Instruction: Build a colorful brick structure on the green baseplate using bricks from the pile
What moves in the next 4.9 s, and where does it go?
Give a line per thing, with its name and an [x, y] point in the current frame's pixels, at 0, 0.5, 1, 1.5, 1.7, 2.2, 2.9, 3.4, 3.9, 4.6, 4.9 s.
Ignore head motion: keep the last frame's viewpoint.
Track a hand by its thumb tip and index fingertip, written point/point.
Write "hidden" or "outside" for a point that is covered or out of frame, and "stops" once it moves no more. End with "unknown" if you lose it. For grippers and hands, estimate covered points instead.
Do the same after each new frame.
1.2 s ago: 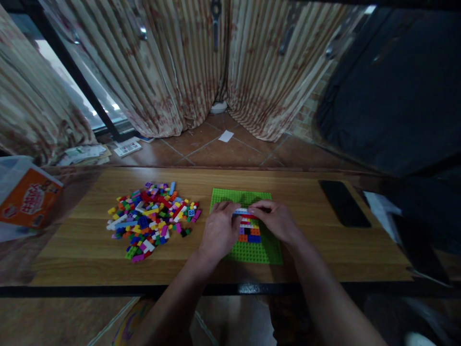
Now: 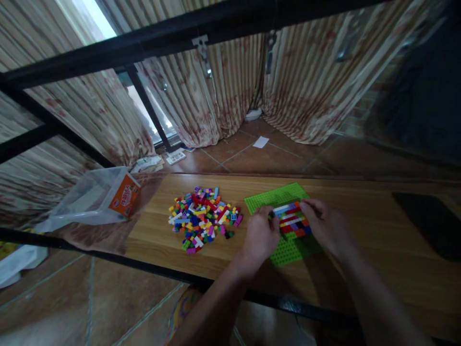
green baseplate with brick structure: [284, 224] [286, 235] [297, 235] [289, 241] [279, 240] stops
left hand: [276, 218]/[276, 211] [273, 225]/[279, 228] [293, 242]/[293, 232] [283, 251]/[284, 256] [255, 230]/[258, 237] [194, 226]/[198, 221] [200, 228]/[203, 222] [205, 225]/[206, 221] [211, 222]/[213, 223] [204, 207]/[214, 197] [207, 204]/[212, 203]
right hand: [302, 203]/[299, 204] [297, 206]/[294, 207] [301, 205]/[300, 206] [272, 211]/[269, 212] [263, 208]/[259, 210] [301, 194]/[297, 194] [294, 196]/[291, 196] [292, 197]/[288, 196] [290, 198]/[285, 199] [288, 199]/[284, 199] [294, 196]/[289, 197]

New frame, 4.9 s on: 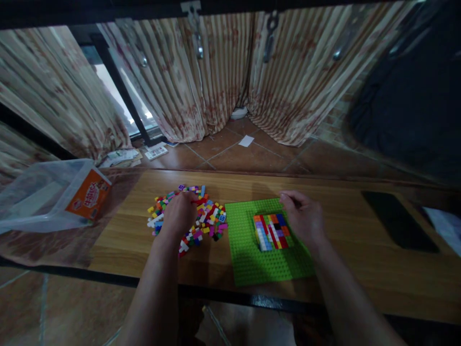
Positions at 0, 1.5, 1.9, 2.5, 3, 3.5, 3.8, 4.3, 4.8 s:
green baseplate with brick structure: [267, 239] [269, 240] [269, 240] [269, 240] [269, 240] [281, 241] [299, 231] [297, 235] [276, 222]
long red brick: hidden [263, 213] [262, 214] [263, 215] [264, 215] [298, 211] stops
left hand: [193, 204]/[198, 203] [258, 213]/[265, 212] [259, 213]/[266, 215] [262, 214]/[268, 219] [262, 214]/[268, 218] [281, 238]/[269, 220] [282, 244]/[275, 210] [275, 220]/[276, 211] [200, 202]/[204, 204]
right hand: [284, 195]/[278, 196] [279, 212]/[275, 215] [277, 214]/[272, 216] [276, 215]/[272, 216] [275, 215]/[269, 215] [291, 221]/[284, 221] [311, 213]/[304, 212] [306, 214]/[305, 216] [292, 221]/[293, 220]

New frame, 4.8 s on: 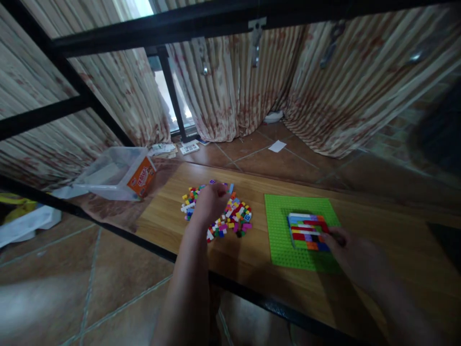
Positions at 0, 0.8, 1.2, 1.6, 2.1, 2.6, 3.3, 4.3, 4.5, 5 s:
green baseplate with brick structure: [304, 232] [296, 235] stops
left hand: [229, 196]/[232, 200] [211, 216]/[210, 209] [258, 210]/[253, 208] [308, 224]/[305, 231] [310, 224]/[306, 237] [306, 232]/[300, 241] [318, 248]/[316, 257] [320, 251]/[320, 256] [311, 243]/[313, 248] [290, 226]/[291, 229]
right hand: [323, 235]/[323, 235] [316, 225]/[311, 230] [336, 214]/[326, 219] [305, 244]/[299, 225] [306, 242]/[304, 232] [312, 241]/[308, 231] [320, 224]/[317, 230] [307, 228]/[309, 236] [319, 224]/[312, 237] [305, 231]/[307, 235]

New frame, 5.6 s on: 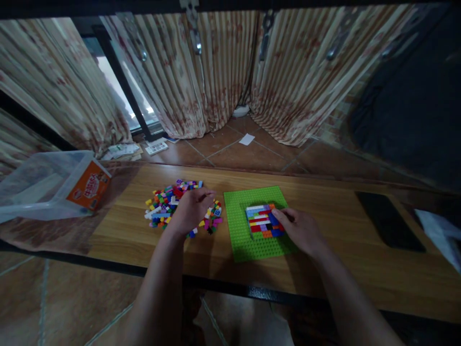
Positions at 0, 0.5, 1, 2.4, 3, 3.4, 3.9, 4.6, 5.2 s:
left hand: [218, 198]/[220, 202] [220, 214]/[218, 217] [225, 204]/[224, 212] [257, 219]/[258, 215] [264, 217]/[268, 216] [264, 214]/[264, 215] [264, 214]/[265, 219] [254, 206]/[254, 210] [255, 216]/[253, 204]
right hand: [273, 210]/[273, 218] [270, 209]/[272, 218] [287, 199]/[282, 213] [280, 205]/[272, 203] [280, 206]/[272, 204] [279, 207]/[271, 204] [268, 210]/[268, 206] [282, 203]/[273, 205] [279, 206]/[272, 205]

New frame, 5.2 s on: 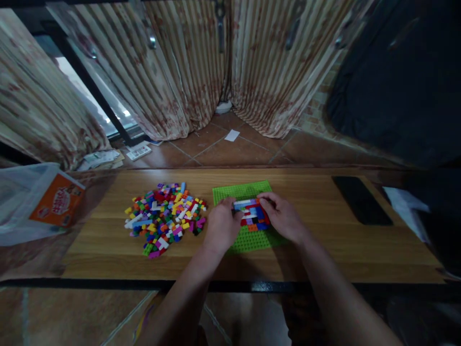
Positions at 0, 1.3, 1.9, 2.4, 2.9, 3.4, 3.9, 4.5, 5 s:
left hand: [239, 213]/[237, 201] [178, 208]/[186, 210] [179, 215]/[182, 203] [178, 214]/[174, 208] [167, 216]/[174, 207] [185, 198]/[190, 194] [174, 206]/[175, 198] [172, 208]/[182, 202] [182, 202]/[188, 195]

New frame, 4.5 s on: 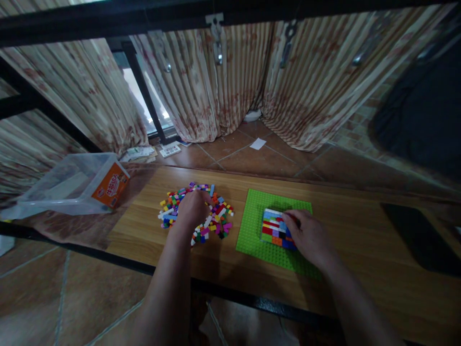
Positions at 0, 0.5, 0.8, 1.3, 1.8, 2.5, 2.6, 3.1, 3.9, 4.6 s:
small orange brick: hidden hidden hidden hidden [279, 238] [291, 237] [291, 237] [289, 237] [291, 241] [294, 242]
left hand: [202, 207]/[210, 202] [211, 203]/[216, 197] [213, 197]/[214, 196] [266, 216]/[270, 218] [283, 231]/[285, 232] [290, 241]/[292, 240] [290, 241]/[292, 240] [286, 241]/[287, 241] [288, 245]/[288, 245] [293, 244]/[288, 246]
right hand: [285, 214]/[281, 217] [284, 214]/[282, 216] [289, 212]/[282, 217] [299, 206]/[291, 210] [302, 206]/[295, 209] [301, 207]/[294, 211] [301, 208]/[293, 211] [299, 208]/[291, 212] [294, 211]/[288, 213] [290, 240]/[290, 214]

